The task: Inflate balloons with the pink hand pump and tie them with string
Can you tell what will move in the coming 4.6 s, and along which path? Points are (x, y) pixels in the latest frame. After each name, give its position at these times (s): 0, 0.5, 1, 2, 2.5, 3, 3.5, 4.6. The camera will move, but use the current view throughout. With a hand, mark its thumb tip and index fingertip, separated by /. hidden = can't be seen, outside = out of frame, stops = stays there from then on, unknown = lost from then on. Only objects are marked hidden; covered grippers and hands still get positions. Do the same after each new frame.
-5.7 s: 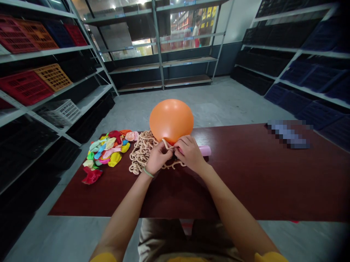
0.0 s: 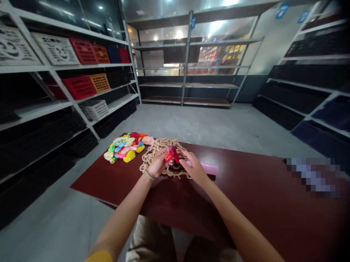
red printed balloon: (172, 155) (178, 155) (187, 156) (143, 142) (148, 141) (152, 142) (154, 148) (137, 134)
pink hand pump: (197, 167) (197, 167) (197, 167) (192, 160) (185, 162) (185, 162) (181, 161) (185, 161)
left hand: (171, 150)/(172, 151) (170, 147)/(170, 146) (185, 158)/(189, 163) (152, 141)/(148, 141) (159, 143)/(156, 143) (165, 144)/(160, 142) (161, 145)/(167, 146) (160, 141)/(159, 145)
right hand: (181, 159)/(179, 150) (190, 156)/(189, 155) (192, 157)/(190, 158) (189, 165)/(189, 155) (184, 166)/(184, 155) (184, 166)/(184, 155) (181, 167)/(181, 154) (192, 168)/(191, 157)

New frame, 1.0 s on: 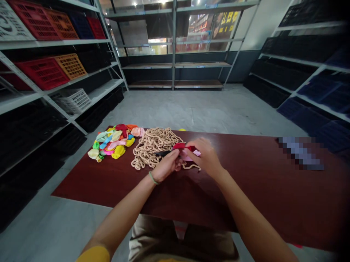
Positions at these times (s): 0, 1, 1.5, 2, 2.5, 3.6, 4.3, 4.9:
red printed balloon: (182, 148) (131, 136) (136, 134) (141, 135) (143, 142) (120, 127) (115, 133) (91, 147)
pink hand pump: (187, 156) (188, 151) (180, 154) (180, 153) (175, 153) (180, 152) (181, 150) (176, 153)
left hand: (180, 150)/(184, 154) (141, 134)/(136, 134) (150, 136)/(146, 135) (156, 137)/(151, 134) (152, 137)/(158, 138) (149, 133)/(149, 139) (141, 133)/(144, 139) (121, 134)/(120, 138)
right hand: (187, 149)/(185, 150) (185, 156)/(183, 145) (179, 158)/(178, 146) (179, 157)/(179, 145) (176, 159)/(175, 145) (188, 158)/(186, 147) (188, 156)/(187, 146) (186, 159)/(185, 147)

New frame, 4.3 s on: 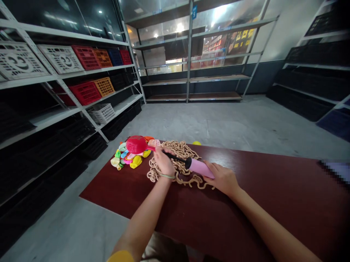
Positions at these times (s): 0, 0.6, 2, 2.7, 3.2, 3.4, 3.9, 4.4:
red printed balloon: (136, 145) (115, 156) (139, 150) (135, 149) (136, 144) (136, 145) (129, 146) (135, 137)
pink hand pump: (197, 167) (191, 169) (193, 167) (190, 168) (189, 171) (190, 172) (195, 167) (186, 167)
left hand: (158, 147)/(161, 152) (140, 146)/(139, 150) (166, 148)/(167, 153) (163, 148)/(163, 154) (148, 144)/(146, 149) (150, 144)/(150, 150) (153, 145)/(155, 150) (162, 145)/(165, 152)
right hand: (204, 174)/(203, 162) (202, 176)/(201, 163) (200, 175)/(201, 163) (199, 178)/(199, 163) (202, 184)/(197, 164) (202, 181)/(198, 165) (207, 175)/(205, 160) (196, 178)/(196, 164)

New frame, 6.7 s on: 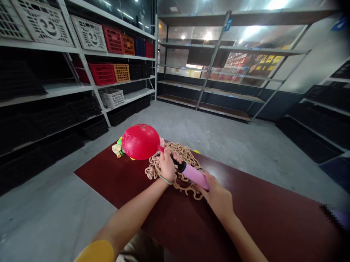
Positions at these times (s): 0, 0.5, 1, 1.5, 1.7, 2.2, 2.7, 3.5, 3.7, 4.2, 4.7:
red printed balloon: (141, 141) (130, 141) (136, 137) (136, 133) (140, 139) (128, 140) (129, 141) (128, 139) (130, 139) (130, 136) (141, 130)
pink hand pump: (190, 172) (207, 173) (204, 171) (188, 171) (198, 171) (193, 173) (210, 174) (209, 173) (194, 169) (212, 175) (192, 170)
left hand: (170, 147)/(173, 155) (162, 144)/(164, 151) (165, 142)/(167, 150) (166, 143)/(167, 153) (165, 143)/(167, 151) (164, 144)/(167, 154) (159, 141)/(162, 149) (162, 141)/(164, 147) (165, 142)/(167, 149) (164, 141)/(165, 147) (169, 142)/(170, 149)
right hand: (200, 183)/(204, 171) (219, 181)/(221, 170) (218, 180)/(220, 169) (200, 184)/(203, 172) (213, 181)/(214, 170) (204, 184)/(206, 171) (221, 181)/(223, 172) (221, 181)/(222, 172) (208, 181)/(210, 169) (225, 182)/(225, 173) (203, 184)/(205, 171)

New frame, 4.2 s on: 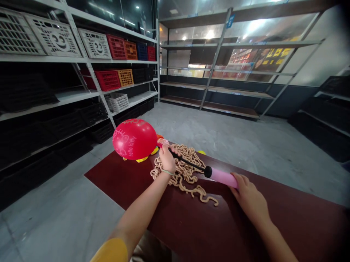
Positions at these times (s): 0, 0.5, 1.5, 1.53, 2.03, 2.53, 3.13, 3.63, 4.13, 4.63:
red printed balloon: (135, 139) (145, 133) (135, 143) (135, 143) (137, 136) (132, 144) (129, 148) (133, 143) (137, 138) (130, 143)
pink hand pump: (218, 176) (196, 172) (214, 174) (216, 175) (198, 172) (201, 173) (215, 175) (202, 172) (197, 173) (216, 174)
left hand: (167, 142)/(169, 148) (172, 144)/(174, 150) (168, 143)/(170, 149) (168, 143)/(170, 149) (174, 146)/(177, 153) (170, 144)/(173, 152) (165, 142)/(167, 149) unknown
right hand: (232, 184)/(232, 174) (209, 185)/(210, 172) (228, 182)/(227, 171) (228, 182)/(227, 171) (211, 183)/(212, 171) (214, 183)/(215, 174) (228, 182)/(227, 172) (217, 183)/(217, 171) (210, 185)/(211, 173) (230, 182)/(229, 170)

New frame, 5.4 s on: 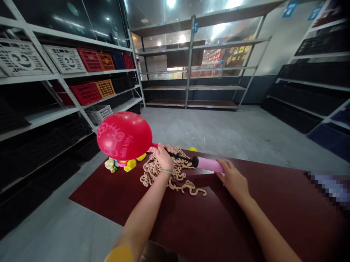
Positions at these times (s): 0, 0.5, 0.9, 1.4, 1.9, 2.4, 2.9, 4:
red printed balloon: (125, 136) (123, 155) (127, 144) (134, 163) (130, 156) (122, 140) (135, 161) (120, 143)
pink hand pump: (205, 164) (189, 166) (207, 165) (190, 168) (200, 166) (202, 166) (190, 166) (206, 166)
right hand: (219, 171)/(216, 160) (204, 175)/(203, 164) (219, 171)/(218, 162) (201, 177)/(201, 166) (213, 173)/(212, 165) (216, 172)/(215, 163) (201, 176)/(202, 167) (219, 173)/(218, 163)

